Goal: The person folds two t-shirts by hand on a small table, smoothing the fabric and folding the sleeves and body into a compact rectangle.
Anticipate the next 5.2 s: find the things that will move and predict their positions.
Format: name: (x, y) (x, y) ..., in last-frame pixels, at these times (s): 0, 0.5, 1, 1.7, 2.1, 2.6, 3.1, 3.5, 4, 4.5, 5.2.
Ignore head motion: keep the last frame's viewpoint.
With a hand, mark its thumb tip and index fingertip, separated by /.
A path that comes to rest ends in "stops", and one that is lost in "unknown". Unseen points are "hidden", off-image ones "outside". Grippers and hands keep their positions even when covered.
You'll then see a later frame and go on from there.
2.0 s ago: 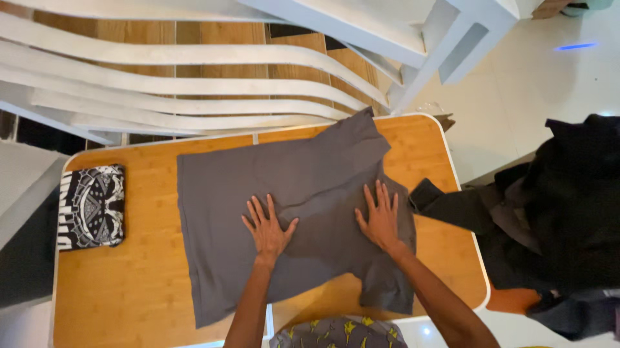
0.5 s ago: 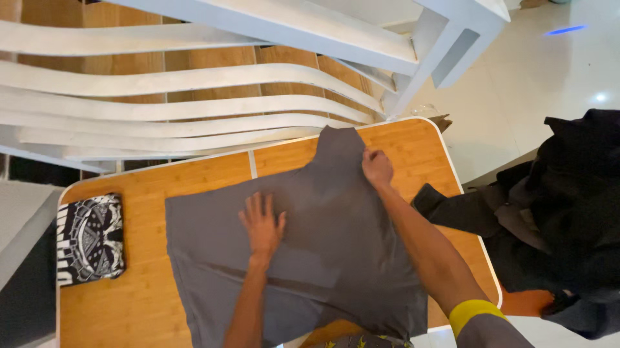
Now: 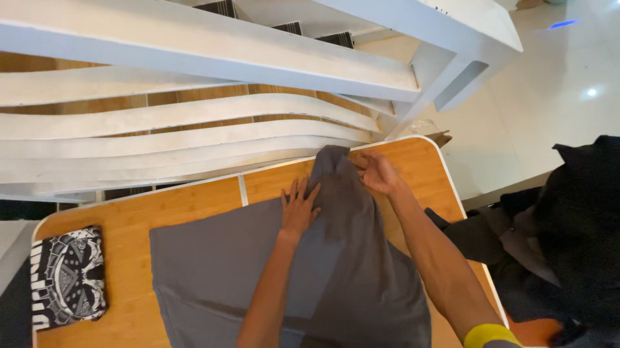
gray t-shirt: (302, 276) (303, 274) (301, 278) (300, 273) (304, 278) (306, 284) (301, 288) (298, 292) (304, 298) (309, 300) (309, 290)
left hand: (319, 210)/(319, 183) (315, 208)/(312, 183) (321, 176)/(318, 163) (291, 234)/(271, 215) (291, 252)/(265, 234) (285, 276)/(258, 257) (268, 305)/(237, 288) (267, 315)/(233, 295) outside/(233, 330) outside/(229, 331) (341, 327)/(319, 303)
right hand: (364, 153)/(357, 157) (341, 159)/(343, 163) (354, 153)/(341, 152) (349, 214)/(353, 190) (355, 240)/(361, 214) (365, 278)/(369, 253) (359, 302)/(364, 274) (368, 300)/(384, 275) (411, 310)/(432, 297) (432, 280)/(437, 277) (407, 246)/(396, 248)

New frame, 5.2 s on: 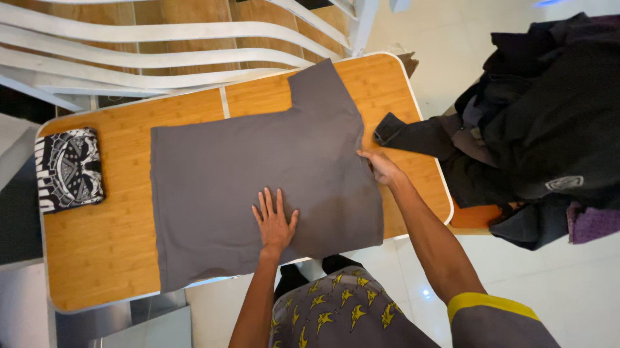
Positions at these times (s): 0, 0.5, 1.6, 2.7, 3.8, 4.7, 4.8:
gray t-shirt: (271, 182) (274, 182) (274, 182) (275, 190) (275, 196) (258, 177) (256, 177)
left hand: (297, 211)/(278, 189) (296, 211)/(278, 189) (299, 215)/(278, 193) (260, 238)/(238, 218) (192, 298)/(200, 277) (156, 230)/(153, 229) (154, 229)/(149, 226)
right hand: (361, 149)/(354, 154) (366, 146)/(367, 153) (366, 125)/(370, 114) (352, 217)/(360, 194) (364, 265)/(372, 257) (351, 153)/(352, 149) (349, 151)/(347, 148)

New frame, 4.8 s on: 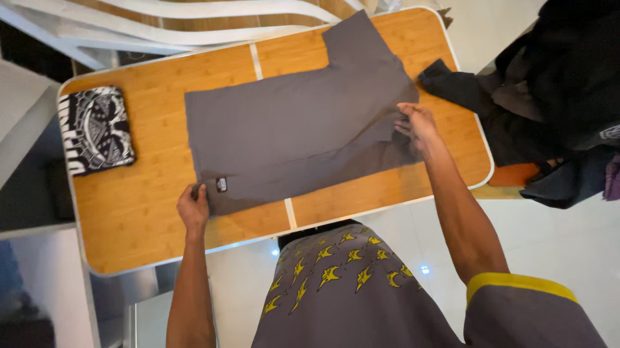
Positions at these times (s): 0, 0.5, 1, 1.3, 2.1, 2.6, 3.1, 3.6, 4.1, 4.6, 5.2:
left hand: (203, 185)/(197, 183) (325, 155)/(331, 161) (378, 136)/(377, 141) (357, 134)/(351, 136) (350, 151)/(335, 145) (369, 162)/(347, 150) (358, 161)/(355, 148) (338, 152)/(328, 139) (327, 135)/(322, 130) (290, 168)/(285, 165) (255, 136)/(252, 126)
right hand: (403, 107)/(400, 105) (404, 113)/(396, 113) (419, 149)/(409, 148) (394, 156)/(384, 156) (367, 167)/(364, 153) (412, 150)/(420, 142) (420, 149)/(419, 151) (413, 156)/(422, 150) (414, 157)/(425, 150) (346, 164)/(342, 143) (353, 107)/(355, 91)

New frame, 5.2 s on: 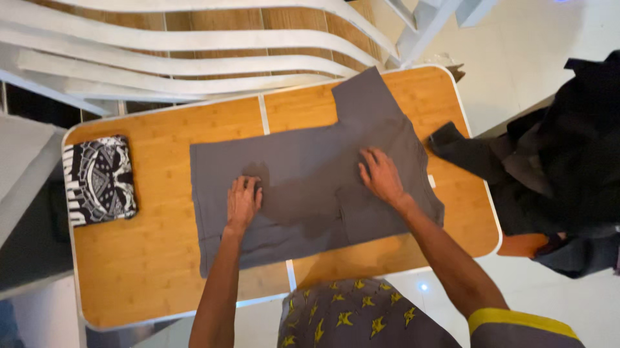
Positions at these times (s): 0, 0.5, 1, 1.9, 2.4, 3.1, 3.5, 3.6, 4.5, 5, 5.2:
gray t-shirt: (316, 188) (318, 195) (319, 191) (319, 209) (320, 215) (320, 217) (319, 214) (319, 214) (316, 212) stops
left hand: (259, 191)/(256, 181) (225, 162)/(227, 142) (218, 164)/(215, 150) (204, 223)/(207, 216) (216, 249)/(212, 235) (392, 220)/(391, 207) (383, 218)/(384, 201) (383, 214)/(381, 203) (352, 189)/(347, 179) (344, 197)/(344, 173) (341, 197)/(343, 175)
right hand: (361, 167)/(362, 150) (366, 99)/(358, 71) (377, 91)/(380, 72) (429, 194)/(431, 191) (426, 215)/(426, 207) (414, 226)/(412, 215) (391, 214)/(387, 204) (390, 211)/(386, 201) (412, 176)/(414, 171) (393, 160)/(396, 158) (392, 158)/(394, 156)

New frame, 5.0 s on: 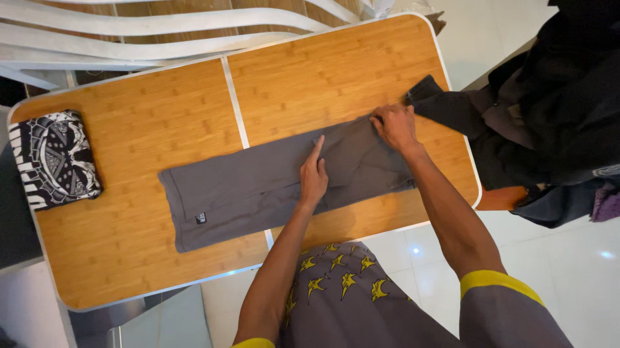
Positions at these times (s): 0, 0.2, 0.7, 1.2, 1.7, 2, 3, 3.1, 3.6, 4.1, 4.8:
gray t-shirt: (293, 180) (291, 177) (294, 177) (304, 177) (300, 174) (296, 174) (287, 172) (288, 173) (289, 173) (293, 173) (318, 164)
left hand: (322, 159)/(320, 134) (319, 160)/(319, 137) (322, 164)/(311, 137) (332, 175)/(335, 151) (289, 178)/(278, 156) (239, 186)/(223, 168) (192, 202)/(178, 202) (192, 202)/(178, 200) (198, 201)/(192, 194) (209, 196)/(189, 172) (278, 211)/(267, 196)
right hand: (372, 120)/(374, 117) (370, 117)/(373, 116) (371, 117)/(373, 114) (353, 149)/(356, 128) (340, 162)/(341, 139) (338, 161)/(339, 138) (204, 195)/(204, 172) (199, 195)/(201, 171) (197, 191)/(202, 168) (214, 168)/(213, 159) (261, 154)/(264, 156)

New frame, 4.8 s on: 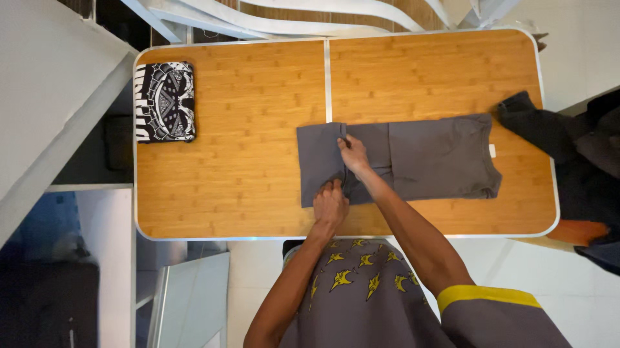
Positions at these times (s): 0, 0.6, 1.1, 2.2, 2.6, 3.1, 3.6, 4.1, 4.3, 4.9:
gray t-shirt: (395, 161) (401, 159) (400, 159) (398, 161) (401, 162) (402, 161) (397, 165) (380, 161) (391, 159) (399, 157)
left hand: (345, 198)/(338, 180) (363, 199)/(358, 183) (367, 190)/(358, 179) (335, 188)/(303, 171) (323, 185)/(305, 180) (321, 187)/(306, 182) (316, 169)/(307, 170) (317, 154)/(310, 145) (349, 155)/(342, 146) (401, 191)/(399, 158)
right hand: (339, 139)/(340, 142) (359, 137)/(361, 135) (360, 139)/(368, 125) (338, 166)/(346, 139) (357, 202)/(373, 198) (368, 199)/(374, 193) (333, 169)/(345, 148) (331, 149)/(327, 141) (355, 133)/(336, 137) (386, 131)/(386, 129)

